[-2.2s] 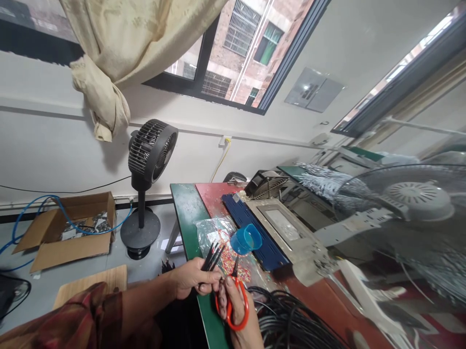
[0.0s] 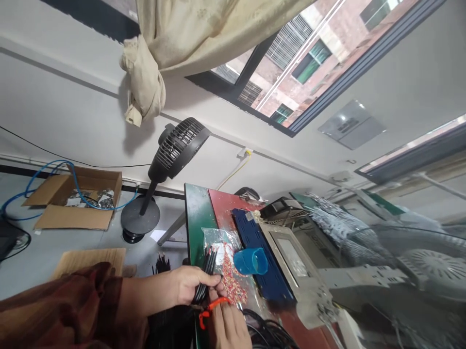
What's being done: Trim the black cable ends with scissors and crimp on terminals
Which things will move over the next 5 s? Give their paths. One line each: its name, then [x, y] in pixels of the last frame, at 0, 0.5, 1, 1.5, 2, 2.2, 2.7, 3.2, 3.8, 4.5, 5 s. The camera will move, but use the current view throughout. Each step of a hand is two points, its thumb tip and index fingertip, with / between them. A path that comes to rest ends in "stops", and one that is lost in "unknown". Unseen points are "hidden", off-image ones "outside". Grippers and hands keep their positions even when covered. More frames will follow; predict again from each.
red-handled scissors: [216, 305] [248, 293] [279, 281] [275, 275] [358, 292] [345, 281] [323, 265] [322, 263] stops
bundle of black cables: [207, 271] [209, 258] [213, 255] [214, 257] stops
single black cable: hidden hidden [242, 282] [237, 284] [306, 306] [304, 300] [297, 285] [297, 283] stops
left hand: [218, 276]/[219, 288] [222, 266]/[223, 274] [222, 256]/[221, 265] [222, 260]/[222, 270] [223, 262]/[222, 272] [223, 263]/[222, 274] [225, 263]/[223, 275] [224, 264]/[220, 277] stops

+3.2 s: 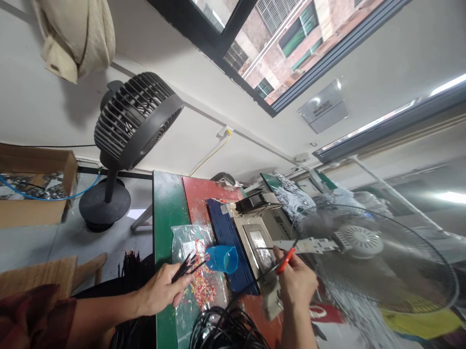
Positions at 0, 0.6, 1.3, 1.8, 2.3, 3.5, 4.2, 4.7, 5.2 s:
red-handled scissors: [287, 258] [287, 256] [285, 256] [285, 256] [286, 256] [246, 284] [233, 303] [219, 323] [228, 328]
bundle of black cables: [183, 269] [183, 269] [183, 269] [183, 268] [183, 269] [182, 266] [183, 268] [176, 300] [187, 282]
single black cable: [262, 277] [262, 274] [262, 274] [261, 274] [262, 274] [209, 295] hidden hidden hidden
left hand: [192, 276]/[187, 288] [192, 275]/[188, 289] [192, 275]/[188, 289] [193, 275]/[186, 290] [192, 275]/[186, 290] [190, 273]/[190, 278] [191, 274]/[193, 285] [187, 320]/[183, 335] [206, 310]/[200, 304]
right hand: [276, 245]/[277, 253] [275, 244]/[277, 252] [274, 247]/[275, 252] [274, 248]/[275, 252] [275, 248]/[276, 251] [238, 271]/[240, 270] unknown

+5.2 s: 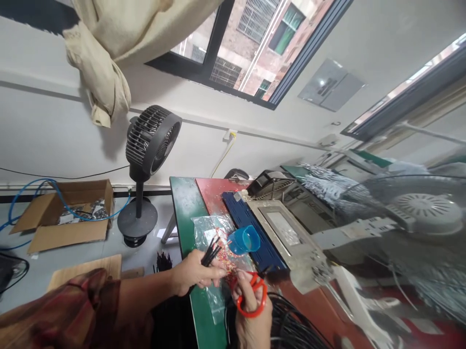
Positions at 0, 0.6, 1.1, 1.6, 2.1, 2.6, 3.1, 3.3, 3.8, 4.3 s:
red-handled scissors: [253, 291] [223, 289] [222, 289] [238, 285] [234, 293] stops
bundle of black cables: [209, 254] [200, 238] [201, 239] [208, 247] [210, 257] [210, 259] stops
left hand: [228, 271]/[224, 274] [217, 254]/[215, 255] [217, 256]/[216, 256] [222, 274]/[222, 269] [224, 279]/[221, 278] [224, 279]/[216, 282] [223, 280]/[217, 281] stops
right hand: [241, 273]/[239, 277] [210, 277]/[208, 283] [210, 277]/[209, 285] [229, 272]/[225, 280] [230, 274]/[223, 292] [227, 276]/[223, 295] stops

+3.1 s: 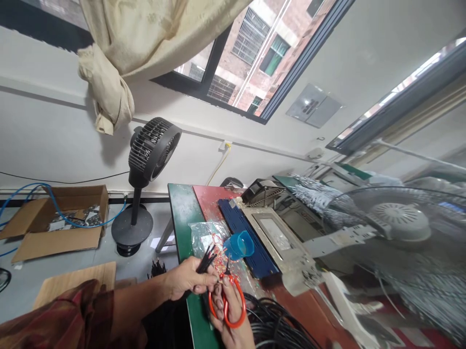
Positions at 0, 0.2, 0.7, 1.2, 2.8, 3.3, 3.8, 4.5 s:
red-handled scissors: [227, 293] [227, 293] [227, 292] [228, 293] hidden [262, 256] [278, 248] [300, 236]
bundle of black cables: [205, 262] [205, 262] [204, 262] [204, 262] [199, 253] stops
single black cable: hidden hidden hidden hidden hidden [231, 275] [251, 269] [279, 261]
left hand: [220, 281]/[214, 283] [219, 280]/[216, 283] [220, 278]/[215, 279] [219, 279]/[215, 281] [208, 248]/[216, 259] [208, 249]/[209, 256] stops

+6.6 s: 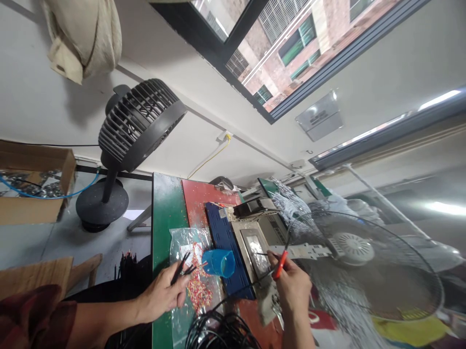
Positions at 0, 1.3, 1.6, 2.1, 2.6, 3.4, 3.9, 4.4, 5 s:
red-handled scissors: [282, 262] [283, 262] [284, 262] [285, 264] [292, 289] [241, 293] hidden hidden [216, 327]
bundle of black cables: [179, 270] [179, 271] [179, 271] [178, 271] [179, 271] [179, 270] [177, 268] [176, 285] [184, 302]
single black cable: [256, 282] [256, 277] [256, 277] [256, 277] [252, 309] [209, 290] hidden hidden hidden
left hand: [191, 275]/[189, 278] [190, 274]/[191, 277] [190, 274]/[190, 278] [190, 275]/[190, 277] [190, 275]/[190, 278] [189, 274]/[190, 274] [189, 271]/[188, 271] [196, 306]/[186, 304] [202, 324]/[191, 327]
right hand: [270, 252]/[270, 254] [273, 250]/[273, 259] [273, 251]/[274, 261] [274, 253]/[276, 263] [269, 271]/[272, 272] [232, 281]/[236, 279] unknown

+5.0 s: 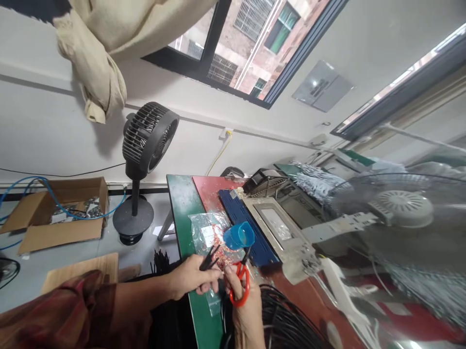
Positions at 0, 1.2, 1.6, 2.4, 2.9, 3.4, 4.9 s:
red-handled scissors: [240, 279] [239, 277] [218, 280] [219, 279] [239, 279] stops
bundle of black cables: [208, 261] [199, 248] [192, 234] [203, 238] [205, 245] [207, 256] [206, 257]
left hand: [224, 273]/[218, 281] [217, 260]/[210, 267] [210, 242]/[206, 248] [213, 247]/[211, 252] [221, 264]/[217, 260] [221, 274]/[215, 278] [222, 269]/[213, 278]
right hand: [227, 267]/[227, 272] [232, 265]/[224, 263] [212, 277]/[206, 272] [207, 269]/[202, 265] [232, 262]/[225, 273] [225, 266]/[225, 272] [228, 264]/[225, 272]

